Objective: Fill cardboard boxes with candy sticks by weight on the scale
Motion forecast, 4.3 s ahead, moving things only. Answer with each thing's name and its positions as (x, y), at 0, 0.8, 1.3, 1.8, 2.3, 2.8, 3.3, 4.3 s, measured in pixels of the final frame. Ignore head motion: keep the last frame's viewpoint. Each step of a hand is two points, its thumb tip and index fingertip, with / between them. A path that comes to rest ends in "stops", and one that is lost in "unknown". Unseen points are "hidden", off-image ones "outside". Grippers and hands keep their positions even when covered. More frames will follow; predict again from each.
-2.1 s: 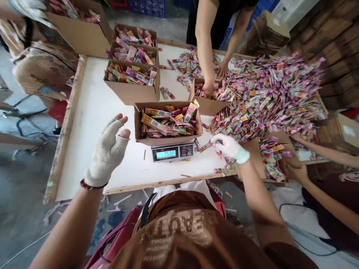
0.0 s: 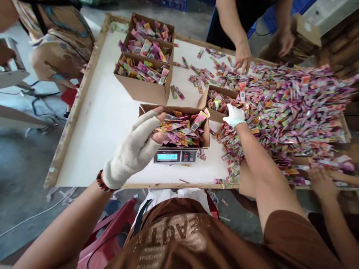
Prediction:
cardboard box of candy sticks: (175, 128) (122, 114) (87, 105) (63, 107) (63, 107) (63, 107) (63, 107) hidden
cardboard box of candy sticks: (221, 105) (216, 100) (172, 120) (170, 122) stops
handful of candy sticks: hidden hidden hidden hidden (163, 121) (279, 87) hidden hidden
right hand: (224, 119)/(227, 108) (213, 125)/(216, 126) (173, 141)/(173, 140) (199, 115)/(197, 97) (169, 120)/(161, 118) (265, 100)/(268, 96) unknown

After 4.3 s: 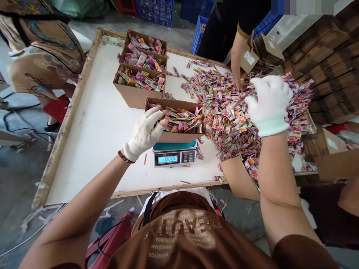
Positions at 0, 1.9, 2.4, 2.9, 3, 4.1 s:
cardboard box of candy sticks: (175, 120) (172, 123) (129, 122) (84, 120) stops
cardboard box of candy sticks: (242, 176) (243, 175) (230, 142) (178, 125) stops
left hand: (167, 122)/(169, 115) (177, 144)/(176, 141) unknown
right hand: (238, 99)/(236, 91) (236, 169)/(240, 166) (237, 153)/(237, 143) (177, 141)/(174, 138) (177, 142)/(174, 137) (180, 131)/(169, 113)

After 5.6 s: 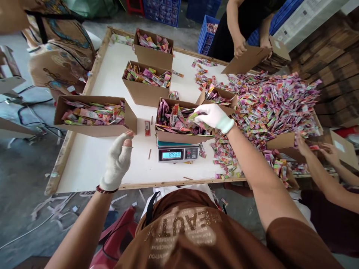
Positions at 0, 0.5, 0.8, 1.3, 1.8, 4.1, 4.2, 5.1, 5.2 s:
cardboard box of candy sticks: (183, 121) (183, 121) (183, 121) (183, 121) (183, 121) hidden (92, 166) (100, 106) (100, 105)
cardboard box of candy sticks: (272, 170) (272, 170) (272, 170) (272, 170) (272, 170) (182, 118) stops
handful of candy sticks: (195, 120) (257, 122) (251, 125) (227, 106) (245, 128) hidden hidden hidden hidden
left hand: (129, 141)/(132, 133) (145, 121)/(149, 114) (170, 113)/(176, 106) (200, 114)/(203, 109) (171, 119)/(172, 119) unknown
right hand: (187, 113)/(190, 113) (256, 119)/(255, 116) (248, 123)/(245, 121) (224, 104)/(224, 101) (243, 126)/(241, 123) (190, 133)/(189, 129) (188, 133)/(187, 128) (188, 119)/(188, 104) (186, 121)/(186, 105)

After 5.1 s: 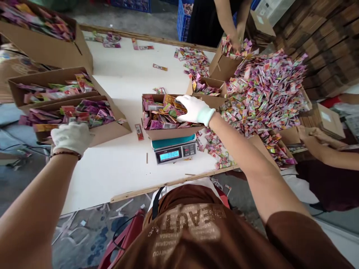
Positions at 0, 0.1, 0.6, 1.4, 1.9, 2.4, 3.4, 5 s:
cardboard box of candy sticks: (79, 120) (78, 119) (76, 95) stops
cardboard box of candy sticks: (170, 116) (170, 116) (170, 116) (170, 116) (140, 137) (83, 154) (82, 130) (82, 130)
cardboard box of candy sticks: (208, 91) (208, 91) (208, 91) (208, 91) (205, 92) (216, 85) (175, 120) (176, 118)
handful of candy sticks: (178, 107) (178, 107) (269, 51) hidden hidden hidden hidden hidden
left hand: (98, 134)/(86, 130) (98, 136)/(84, 131) (126, 163)/(123, 159) (177, 119)/(174, 114) (141, 152)/(153, 147) (96, 162)/(100, 158) (129, 139)/(126, 131) (168, 168)/(163, 168)
right hand: (179, 118)/(176, 101) (177, 120)/(175, 103) (177, 102)/(172, 100) (225, 113)/(229, 105) (212, 104)/(210, 98) (221, 98)/(224, 96) (186, 129)/(186, 121) (222, 115)/(221, 111)

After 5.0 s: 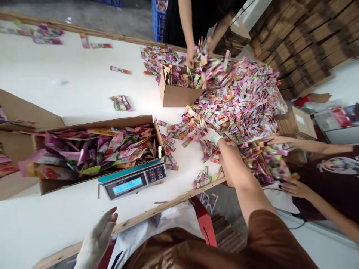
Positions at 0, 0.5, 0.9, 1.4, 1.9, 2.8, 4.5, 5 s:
cardboard box of candy sticks: (101, 153) (101, 153) (101, 153) (101, 153) (101, 153) (101, 153) (101, 153) (78, 193)
cardboard box of candy sticks: (241, 164) (241, 164) (241, 164) (241, 164) (241, 164) (241, 164) (238, 175) (230, 166)
handful of candy sticks: hidden hidden hidden (131, 133) (195, 130) hidden hidden hidden
left hand: (117, 216)/(116, 210) (92, 244)/(101, 229) (79, 261)/(90, 244) (90, 250)/(98, 232) (7, 244)/(22, 219) (40, 245)/(43, 230) (129, 170)/(129, 165) (111, 203)/(112, 194)

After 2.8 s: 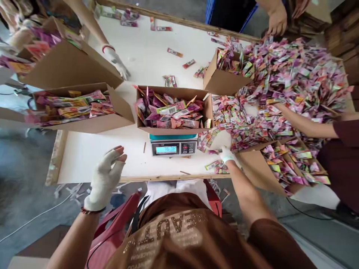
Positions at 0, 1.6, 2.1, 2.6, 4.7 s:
cardboard box of candy sticks: (174, 111) (174, 111) (156, 129) (62, 159) (83, 84)
cardboard box of candy sticks: (266, 167) (267, 169) (262, 156) (178, 111) (173, 111)
left hand: (125, 157)/(125, 151) (197, 119)/(192, 118) (168, 146)/(169, 141) (86, 173)/(100, 165) (147, 182)/(150, 177)
right hand: (215, 149)/(216, 145) (256, 163)/(258, 160) (267, 164)/(270, 166) (175, 129)/(173, 125) (229, 116)/(230, 115)

